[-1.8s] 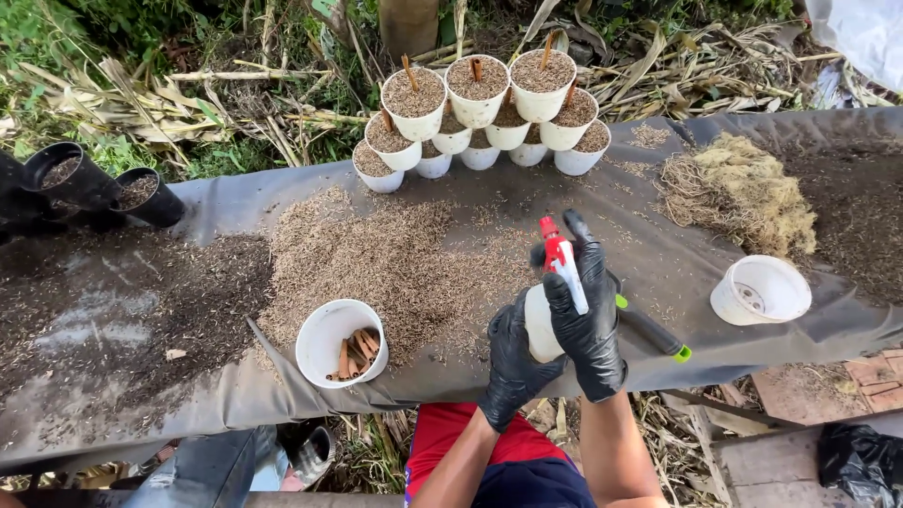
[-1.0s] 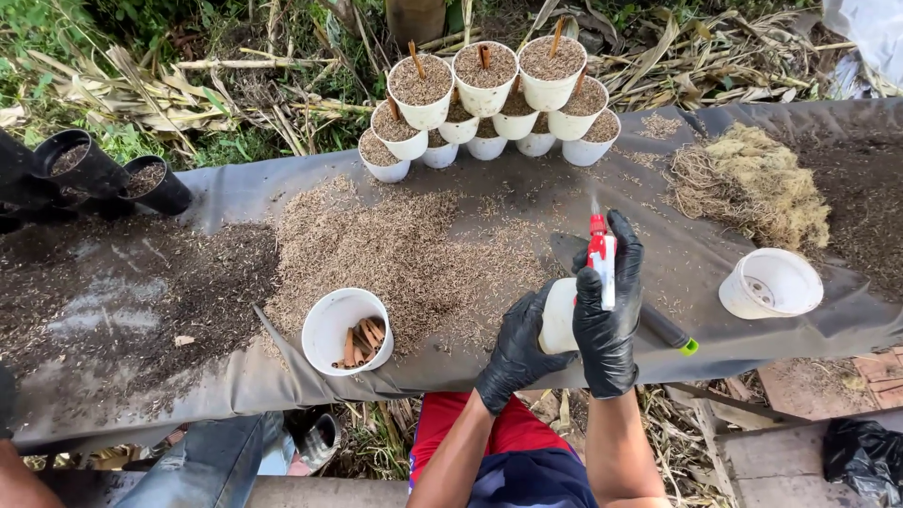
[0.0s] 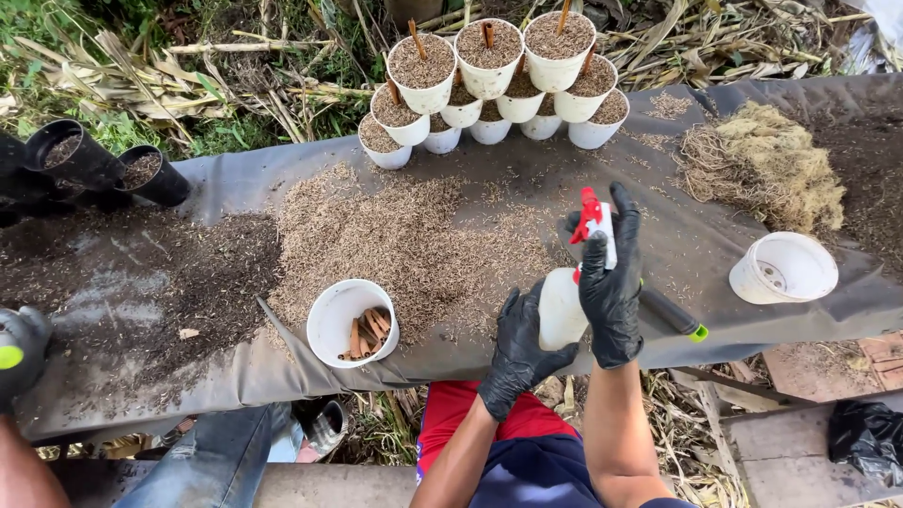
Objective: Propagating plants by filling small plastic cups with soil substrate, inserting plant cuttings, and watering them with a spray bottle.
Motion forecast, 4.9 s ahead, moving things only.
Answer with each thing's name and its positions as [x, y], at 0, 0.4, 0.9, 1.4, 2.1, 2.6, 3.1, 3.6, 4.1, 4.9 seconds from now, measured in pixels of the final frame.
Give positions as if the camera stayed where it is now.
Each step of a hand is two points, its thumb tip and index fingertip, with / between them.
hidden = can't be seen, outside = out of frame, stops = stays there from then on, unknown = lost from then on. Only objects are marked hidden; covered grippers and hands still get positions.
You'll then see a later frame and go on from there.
white spray bottle with red nozzle: [569, 291] [542, 280] [515, 283] [513, 292] [567, 285] [606, 291] [543, 268] [530, 285] [573, 297] [644, 352]
left hand: [583, 349]/[548, 282] [566, 335]/[525, 272] [558, 331]/[506, 276] [561, 331]/[507, 283] [601, 339]/[556, 275] [623, 345]/[588, 272] [582, 312]/[534, 249] [581, 311]/[525, 268] [614, 339]/[559, 287] [657, 383]/[646, 330]
right hand: [595, 233]/[612, 186] [551, 225]/[571, 180] [506, 232]/[520, 183] [481, 239]/[492, 190] [554, 225]/[586, 181] [637, 211]/[685, 183] [531, 194]/[578, 153] [491, 226]/[501, 171] [536, 238]/[535, 184] [606, 286]/[597, 248]

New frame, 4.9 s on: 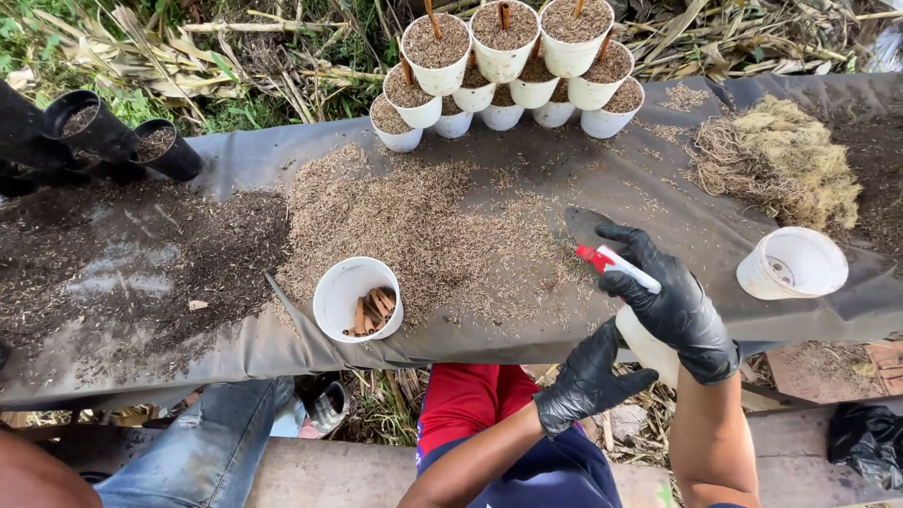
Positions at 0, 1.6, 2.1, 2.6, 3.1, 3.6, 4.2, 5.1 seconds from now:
white spray bottle with red nozzle: [638, 327] [317, 455] [322, 460] [327, 466] stops
small white plastic cup with drainage holes: [797, 264] [797, 264] [786, 257] [788, 206] [513, 259] [504, 269] stops
black garden trowel with green accents: [590, 229] [590, 229] [590, 229] [590, 229] [590, 229] [631, 260] [629, 240] [486, 200]
left hand: [652, 369]/[645, 318] [98, 269]/[67, 276] unknown
right hand: [606, 270]/[599, 232] [804, 261]/[829, 245] [762, 266]/[845, 234] [764, 220]/[846, 184] [505, 294]/[517, 224] [602, 256]/[637, 218] [625, 263]/[638, 246] [499, 220]/[497, 206]

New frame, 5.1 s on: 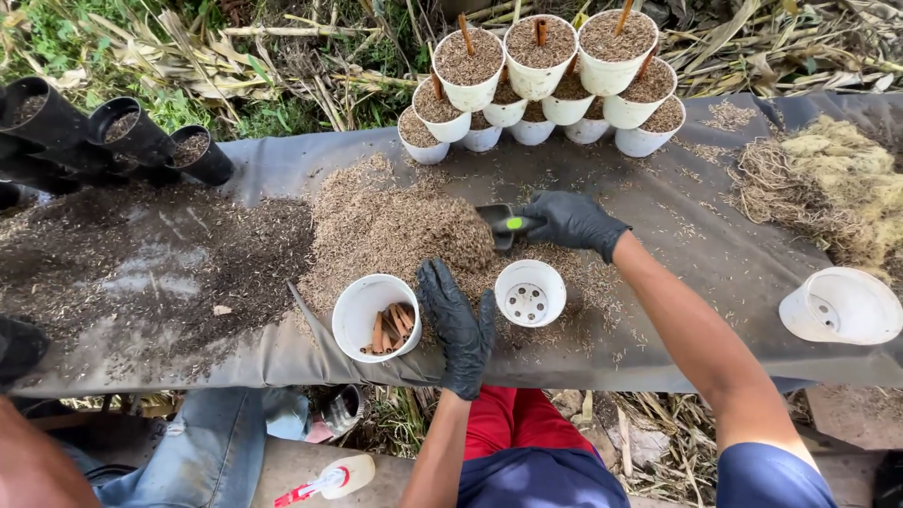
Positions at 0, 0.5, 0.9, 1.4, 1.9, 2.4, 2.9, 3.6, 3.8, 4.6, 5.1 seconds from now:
small white plastic cup with drainage holes: [529, 294] [529, 294] [532, 298] [534, 289] [530, 294] [500, 305] [491, 316] [507, 286] [496, 278] [515, 301] [504, 289]
black garden trowel with green accents: [515, 223] [514, 229] [581, 217] [624, 240] [620, 246] [577, 260] [539, 252] [583, 256] [612, 233] [503, 235] [589, 223]
left hand: [491, 290]/[441, 260] [498, 298]/[452, 266] [549, 320]/[479, 264] [548, 316]/[484, 257] [557, 314]/[491, 261] [524, 326]/[459, 275] [512, 336]/[448, 288] [533, 304]/[468, 250] [523, 298]/[458, 247] [539, 323]/[481, 274] [528, 313]/[459, 259]
right hand: [526, 240]/[525, 226] [524, 244]/[519, 230] [594, 230]/[584, 204] [648, 246]/[632, 229] [619, 221]/[631, 216] [590, 270]/[590, 255] [550, 263]/[546, 246] [599, 250]/[595, 237] [642, 234]/[627, 221] [520, 242]/[510, 238] [603, 239]/[593, 214]

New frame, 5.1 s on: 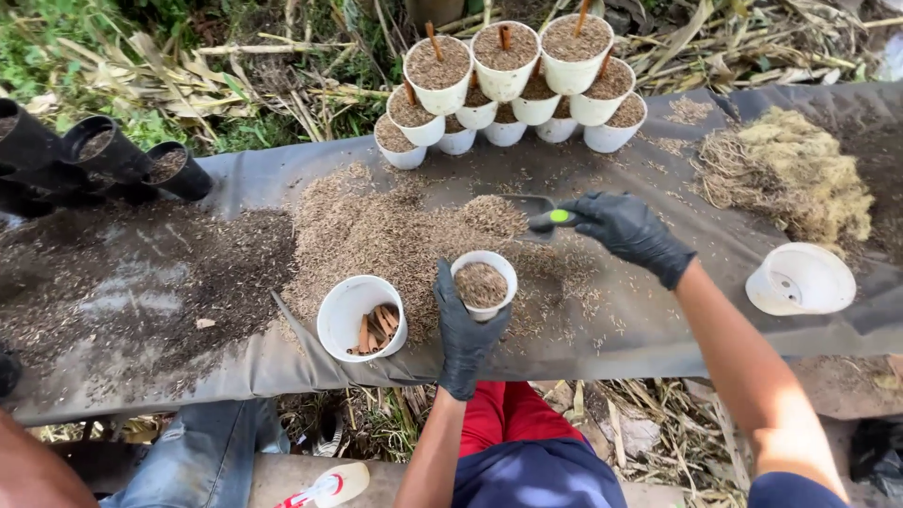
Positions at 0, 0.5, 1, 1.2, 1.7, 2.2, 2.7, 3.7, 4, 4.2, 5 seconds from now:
small white plastic cup with drainage holes: [483, 284] [498, 255] [507, 264] [505, 269] [473, 305] [478, 318] [479, 318] [477, 322] [471, 322] [470, 326] [469, 333]
black garden trowel with green accents: [559, 216] [571, 211] [612, 217] [625, 225] [575, 241] [551, 195] [505, 211] [521, 259] [628, 289] [520, 295] [555, 255]
left hand: [506, 305]/[437, 257] [523, 281]/[455, 224] [524, 290]/[473, 231] [523, 295]/[471, 236] [498, 321]/[436, 275] [501, 332]/[446, 293] [499, 327]/[440, 299] [497, 321]/[441, 302] [491, 323]/[434, 303] [492, 325]/[433, 305] [494, 332]/[431, 312]
right hand: [575, 231]/[564, 208] [589, 206]/[584, 200] [632, 227]/[634, 211] [644, 243]/[660, 235] [587, 247]/[595, 245] [567, 205]/[570, 203] [520, 218]/[519, 208] [534, 289]/[530, 258] [624, 320]/[637, 297] [528, 321]/[526, 292] [559, 275]/[564, 249]

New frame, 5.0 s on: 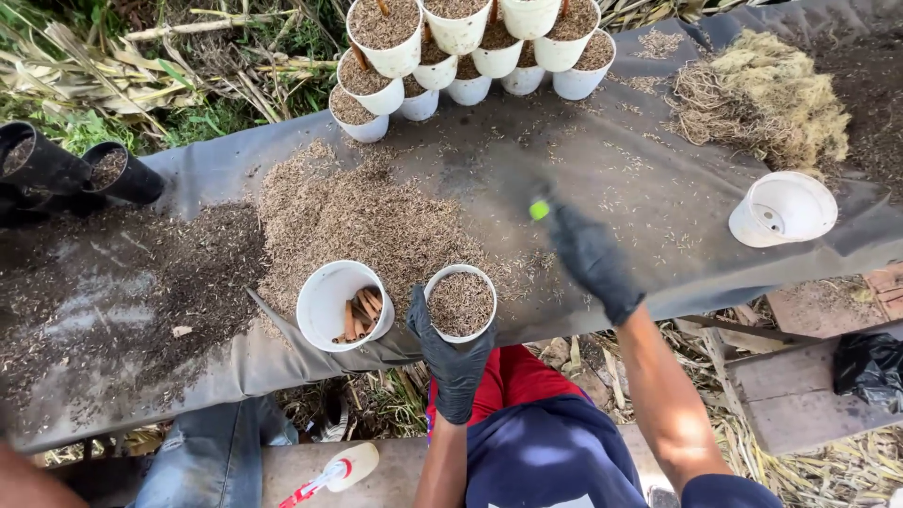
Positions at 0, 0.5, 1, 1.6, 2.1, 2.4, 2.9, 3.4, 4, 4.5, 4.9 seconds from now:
small white plastic cup with drainage holes: [460, 303] [452, 307] [461, 306] [477, 301] [451, 321] [445, 324] [456, 323] [458, 320] [460, 326] [451, 330] [452, 313]
black garden trowel with green accents: [539, 210] [527, 165] [533, 166] [604, 279] [523, 251] [603, 260] [518, 269] [613, 311] [552, 289] [570, 255] [643, 310]
left hand: [486, 299]/[417, 287] [482, 303]/[409, 292] [492, 301]/[418, 286] [508, 310]/[429, 284] [482, 310]/[407, 308] [477, 312]/[402, 312] [486, 316]/[416, 312] [486, 332]/[421, 313] [493, 323]/[420, 317] [481, 320]/[409, 316] [483, 324]/[415, 307]
right hand: [546, 231]/[548, 203] [531, 181]/[534, 165] [534, 187]/[543, 171] [613, 317]/[612, 309] [536, 284]/[534, 247] [613, 304]/[616, 257] [528, 300]/[517, 264] [625, 348]/[630, 303] [560, 333]/[555, 289] [579, 291]/[578, 251] [673, 356]/[649, 320]

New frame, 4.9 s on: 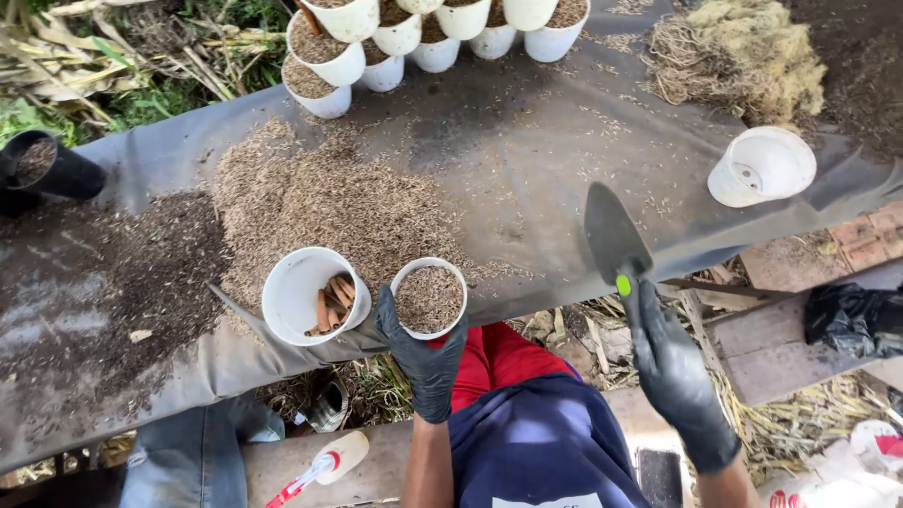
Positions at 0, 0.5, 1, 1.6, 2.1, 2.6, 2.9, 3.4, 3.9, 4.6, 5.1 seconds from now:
small white plastic cup with drainage holes: [427, 298] [430, 306] [415, 318] [408, 323] [390, 342] [398, 341] [397, 339] [404, 343] [430, 328] [417, 332] [424, 318]
black garden trowel with green accents: [624, 282] [563, 296] [479, 258] [581, 275] [504, 259] [505, 273] [511, 255] [523, 230] [550, 225] [506, 207] [493, 215]
left hand: [461, 307]/[387, 295] [462, 319]/[388, 301] [441, 314]/[369, 306] [438, 318]/[361, 320] [421, 343]/[346, 349] [426, 336]/[352, 349] [428, 335]/[352, 348] [437, 341]/[360, 349] [460, 335]/[384, 324] [445, 345]/[374, 322] [452, 331]/[382, 312]
right hand: [655, 327]/[629, 292] [571, 341]/[573, 291] [491, 305]/[493, 288] [620, 297]/[598, 258] [546, 282]/[513, 253] [553, 272]/[513, 265] [551, 269]/[519, 252] [565, 246]/[541, 215] [592, 233]/[571, 220] [526, 213]/[533, 212] [523, 224]/[510, 218]

